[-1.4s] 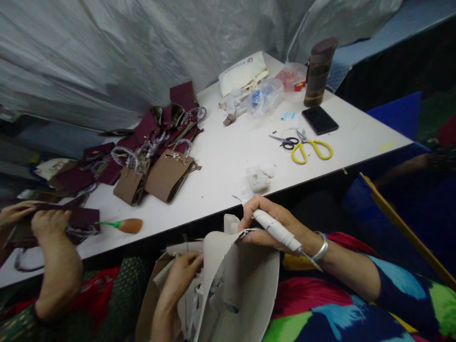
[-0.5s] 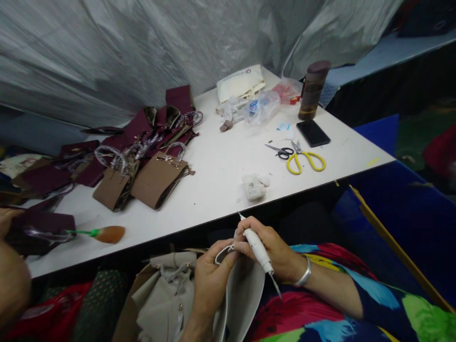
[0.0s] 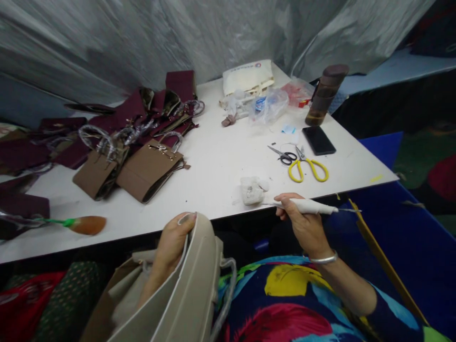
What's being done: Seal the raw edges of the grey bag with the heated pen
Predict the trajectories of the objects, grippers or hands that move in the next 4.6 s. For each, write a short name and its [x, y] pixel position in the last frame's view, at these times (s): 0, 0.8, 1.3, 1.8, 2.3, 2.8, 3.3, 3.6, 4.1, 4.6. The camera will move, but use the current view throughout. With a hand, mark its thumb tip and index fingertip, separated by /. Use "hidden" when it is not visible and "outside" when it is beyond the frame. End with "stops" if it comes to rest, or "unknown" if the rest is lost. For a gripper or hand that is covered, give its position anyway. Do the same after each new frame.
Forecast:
light grey leather bag: [187, 290] [247, 255] [248, 255] [246, 262] [251, 265] [257, 256] [250, 254] [245, 255] stops
white wrapped pen tool: [310, 206] [285, 204] [280, 206] [288, 203] [283, 198] [281, 202] [289, 185] [280, 183] stops
left hand: [203, 215]/[197, 221] [253, 220]/[251, 224] [253, 222]/[253, 226] [255, 226]/[254, 229] [261, 228]/[260, 231] [264, 231]/[262, 237] [254, 224]/[252, 228] [249, 221]/[249, 225] stops
right hand: [283, 198]/[278, 201] [262, 200]/[262, 195] [259, 201]/[258, 195] [261, 200]/[262, 198] [267, 203]/[266, 209] [264, 212]/[269, 220] [267, 186]/[266, 189] [260, 184]/[260, 188] stops

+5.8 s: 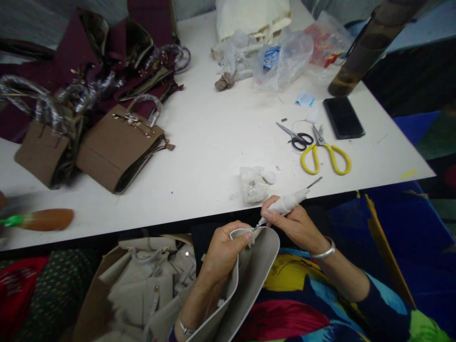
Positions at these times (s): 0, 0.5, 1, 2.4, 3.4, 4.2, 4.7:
light grey leather bag: [244, 283] [254, 284] [260, 271] [252, 266] stops
white wrapped pen tool: [288, 202] [328, 256] [295, 188] [285, 215] [280, 217] stops
small translucent glue bottle: [269, 177] [269, 177] [272, 175] [268, 196] stops
left hand: [257, 235]/[252, 235] [261, 245]/[257, 246] [263, 243]/[261, 246] [255, 237]/[255, 240] stops
right hand: [262, 213]/[262, 217] [291, 267]/[282, 258] [278, 180]/[279, 170] [278, 204]/[270, 201] [284, 205]/[269, 203] [279, 204]/[268, 201] [279, 204]/[268, 202]

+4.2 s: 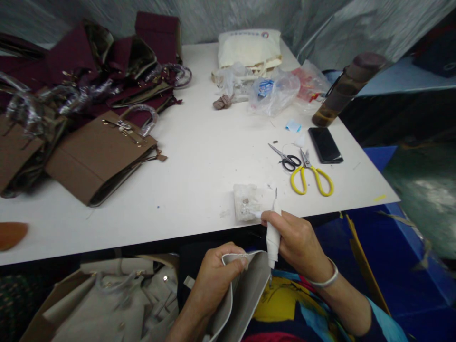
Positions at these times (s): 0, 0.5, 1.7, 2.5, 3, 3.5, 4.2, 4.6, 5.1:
light grey leather bag: [244, 296] [243, 296] [244, 298] [232, 324] outside outside outside outside outside
white wrapped pen tool: [274, 236] [273, 237] [283, 239] [274, 202] [293, 207] [271, 243] [226, 318] [222, 336] [212, 331]
small translucent glue bottle: [260, 216] [259, 216] [265, 212] [261, 195] [264, 199] stops
left hand: [246, 260]/[245, 264] [247, 261]/[246, 264] [247, 262]/[246, 265] [246, 265]/[244, 267] [251, 278]/[247, 275] outside unknown
right hand: [272, 224]/[261, 221] [272, 224]/[261, 221] [272, 223]/[268, 218] [261, 198]/[262, 188] [280, 197]/[285, 186] unknown

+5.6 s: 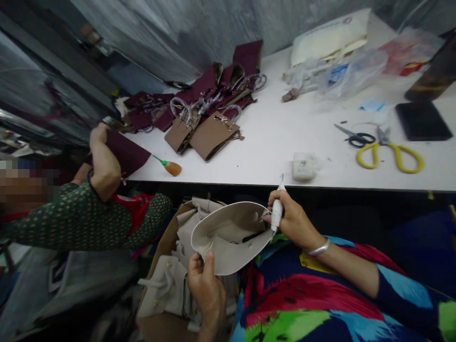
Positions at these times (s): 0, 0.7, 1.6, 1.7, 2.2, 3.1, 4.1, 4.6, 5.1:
light grey leather bag: [232, 239] [248, 230] [246, 242] [239, 237] [253, 241] [305, 224] [299, 215] stops
white wrapped pen tool: [277, 210] [273, 216] [282, 192] [285, 190] [289, 196] [373, 183] [345, 178] [340, 181] [337, 179]
left hand: [210, 250]/[205, 250] [242, 230]/[252, 209] [258, 204]/[268, 197] [263, 199]/[269, 194] [277, 199]/[274, 195] [302, 193]/[297, 201] [307, 190]/[304, 195] stops
right hand: [267, 216]/[270, 206] [266, 221]/[260, 217] [268, 191]/[272, 184] [270, 190]/[276, 182] [275, 194]/[280, 186] [339, 172]/[339, 171] [317, 172]/[318, 167] [314, 174]/[315, 170] [313, 172]/[315, 168]

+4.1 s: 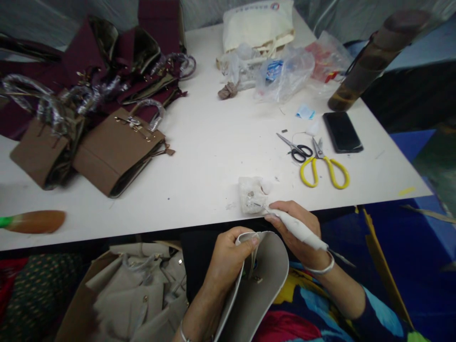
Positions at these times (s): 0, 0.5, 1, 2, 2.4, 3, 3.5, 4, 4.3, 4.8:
light grey leather bag: [255, 285] [256, 287] [256, 288] [264, 286] [261, 270] [258, 257] [254, 257] stops
white wrapped pen tool: [299, 230] [293, 228] [291, 229] [287, 215] [293, 202] [282, 192] [284, 225] [279, 226] stops
small translucent glue bottle: [266, 186] [266, 186] [266, 186] [266, 186] [267, 186] [269, 190] [269, 215] stops
left hand: [260, 239]/[257, 240] [260, 241]/[258, 240] [261, 242]/[258, 240] [269, 254]/[266, 256] [256, 236]/[250, 243] [253, 230]/[249, 240] stops
right hand: [268, 217]/[269, 212] [265, 217]/[266, 211] [264, 218]/[265, 212] [267, 224]/[276, 233] [279, 191]/[279, 181] [274, 190]/[268, 182] [279, 220]/[268, 213] stops

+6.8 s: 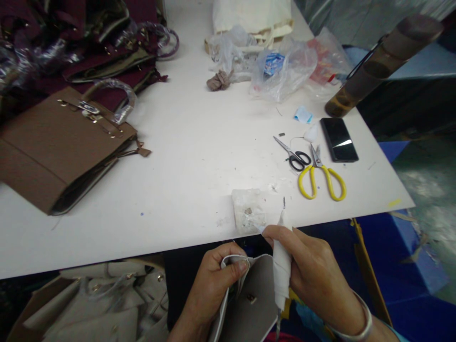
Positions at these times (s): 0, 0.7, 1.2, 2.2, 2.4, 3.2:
light grey leather bag: [251, 299] [255, 304] [257, 305] [257, 326] stops
white wrapped pen tool: [282, 261] [283, 259] [290, 216] [293, 216] [310, 218] [315, 248]
small translucent glue bottle: [261, 229] [263, 229] [274, 204] stops
left hand: [250, 261]/[243, 270] [254, 265]/[245, 272] [252, 263]/[244, 269] [256, 274]/[249, 269] [255, 273]/[249, 271] [252, 269]/[245, 266]
right hand: [281, 246]/[264, 237] [283, 247]/[266, 238] [274, 210]/[275, 200] [278, 207]/[274, 192] [287, 211]/[284, 192] [279, 239]/[278, 233]

